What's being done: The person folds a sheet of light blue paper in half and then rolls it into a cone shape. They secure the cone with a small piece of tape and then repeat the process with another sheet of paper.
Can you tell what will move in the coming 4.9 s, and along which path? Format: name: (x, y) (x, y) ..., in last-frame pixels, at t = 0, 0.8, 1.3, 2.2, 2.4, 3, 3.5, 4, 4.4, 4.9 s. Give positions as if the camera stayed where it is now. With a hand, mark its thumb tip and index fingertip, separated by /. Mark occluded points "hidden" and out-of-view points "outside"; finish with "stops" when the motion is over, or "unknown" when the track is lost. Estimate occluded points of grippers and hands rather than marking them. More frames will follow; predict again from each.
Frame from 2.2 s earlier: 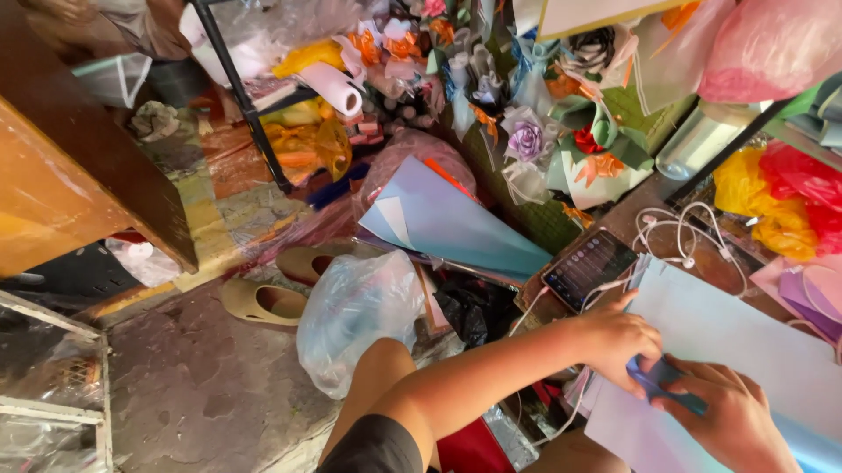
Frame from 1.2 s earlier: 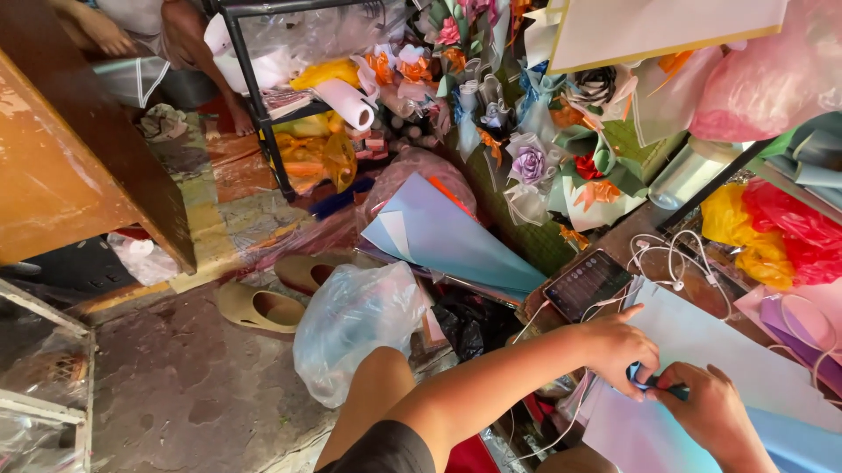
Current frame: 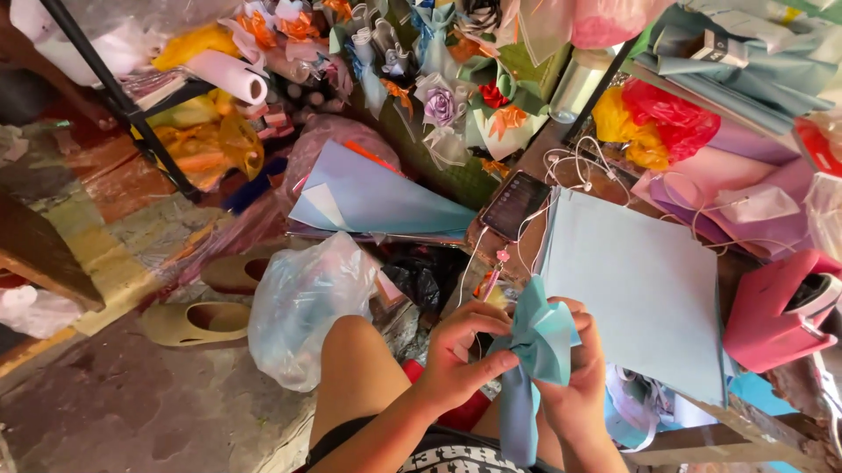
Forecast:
light blue gathered paper wrap: (529, 365) (629, 387) (585, 407) (455, 323) (452, 330) (576, 409) (576, 391) (473, 314) (470, 313) (572, 390)
left hand: (515, 354)/(511, 333) (448, 331)/(452, 319) (474, 348)/(456, 349) (463, 343)/(446, 347) (463, 346)/(448, 343) (422, 327)/(415, 344) (463, 345)/(448, 340) (469, 338)/(451, 334) (465, 342)/(450, 324) (446, 323)/(446, 324)
right hand: (523, 355)/(548, 332) (533, 328)/(537, 338) (497, 346)/(495, 362) (477, 328)/(479, 342) (467, 336)/(472, 347) (484, 348)/(494, 359) (489, 336)/(497, 344) (484, 331)/(490, 342) (483, 326)/(486, 335) (482, 345)/(489, 353)

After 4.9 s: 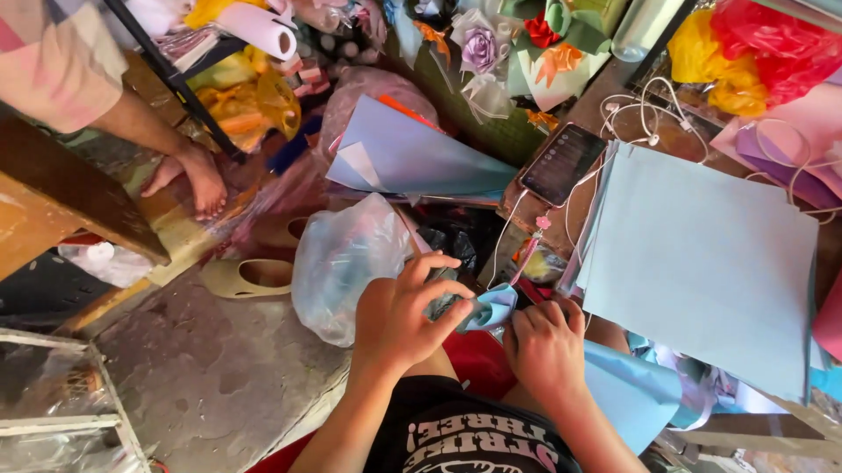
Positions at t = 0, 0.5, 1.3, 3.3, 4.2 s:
light blue gathered paper wrap: (612, 381) (605, 380) (605, 373) (558, 324) (661, 403)
left hand: (469, 301)/(470, 301) (479, 290)/(474, 297) (477, 303)/(480, 313) (531, 316)/(528, 317) (652, 371)/(610, 334)
right hand: (513, 321)/(520, 330) (502, 326)/(511, 333) (500, 329)/(508, 335) (546, 329)/(531, 306) (655, 371)/(663, 389)

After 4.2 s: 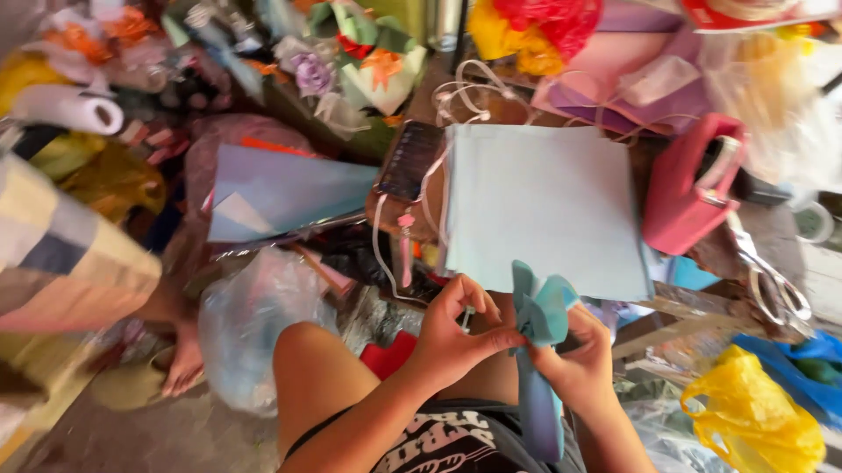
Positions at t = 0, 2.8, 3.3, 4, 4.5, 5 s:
light blue gathered paper wrap: (539, 361) (666, 344) (510, 357) (482, 356) (472, 356) (478, 345)
left hand: (522, 336)/(479, 317) (643, 275)/(631, 285) (493, 336)/(476, 333) (459, 326)/(449, 328) (455, 312)/(442, 318) (440, 315)/(418, 311)
right hand: (531, 333)/(542, 347) (666, 329)/(661, 312) (513, 318)/(510, 311) (488, 316)/(487, 310) (474, 318)/(473, 306) (498, 300)/(496, 292)

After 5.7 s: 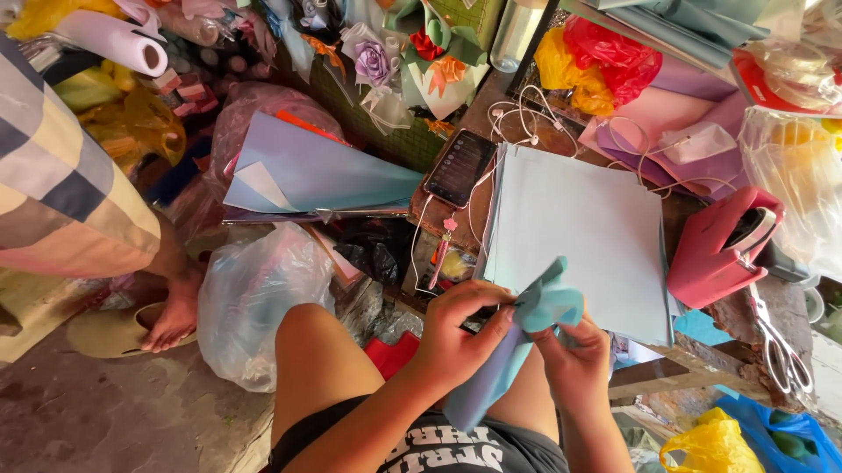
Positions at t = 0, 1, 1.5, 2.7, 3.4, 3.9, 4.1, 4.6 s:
light blue gathered paper wrap: (503, 355) (474, 362) (479, 343) (477, 350) (491, 341) (492, 347) (488, 347) (478, 336)
left hand: (514, 309)/(518, 303) (478, 286)/(490, 277) (483, 283)/(486, 292) (487, 280)/(491, 284) (503, 288)/(493, 294) (503, 290)/(482, 257) (495, 286)/(494, 289) (477, 291)/(476, 292)
right hand: (527, 323)/(529, 318) (514, 288)/(517, 301) (484, 304)/(490, 300) (510, 306)/(512, 299) (519, 307)/(523, 310) (521, 305)/(543, 335) (515, 303)/(524, 319) (489, 290)/(494, 291)

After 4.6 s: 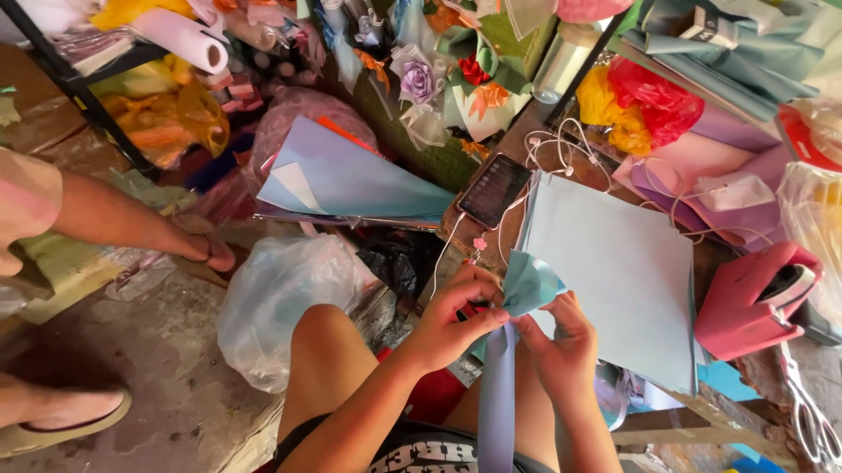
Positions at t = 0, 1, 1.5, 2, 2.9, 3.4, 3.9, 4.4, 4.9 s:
light blue gathered paper wrap: (500, 357) (457, 321) (459, 330) (428, 312) (386, 303) (447, 354) (438, 353) (428, 358) (481, 294)
left hand: (506, 312)/(504, 313) (393, 234)/(407, 240) (411, 253)/(425, 255) (351, 242)/(368, 248) (322, 247)/(336, 241) (462, 298)/(478, 301) (463, 291)/(459, 311) (464, 295)/(468, 320) (464, 298)/(463, 296)
right hand: (515, 313)/(520, 315) (503, 438)/(495, 420) unknown

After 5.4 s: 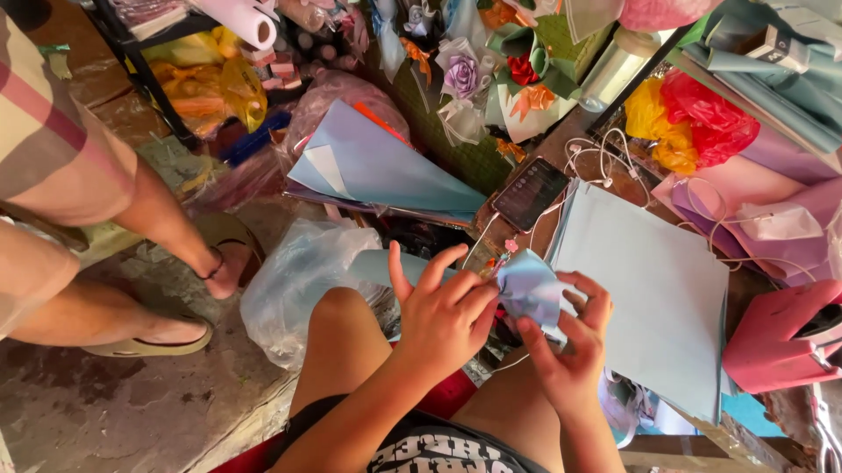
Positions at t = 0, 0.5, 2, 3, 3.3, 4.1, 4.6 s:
light blue gathered paper wrap: (524, 289) (446, 342) (454, 362) (459, 319) (446, 310) (537, 338) (557, 333)
left hand: (492, 288)/(489, 301) (479, 292)/(489, 298) (495, 317)/(496, 337) (429, 247)/(442, 251) (414, 235)/(417, 240) (494, 285)/(519, 258) (518, 287)/(519, 268)
right hand: (515, 324)/(525, 315) (586, 329)/(585, 294) (525, 333)/(534, 335) (506, 341)/(508, 304) (514, 359)/(515, 326) (598, 387)/(598, 363) (607, 387)/(612, 361)

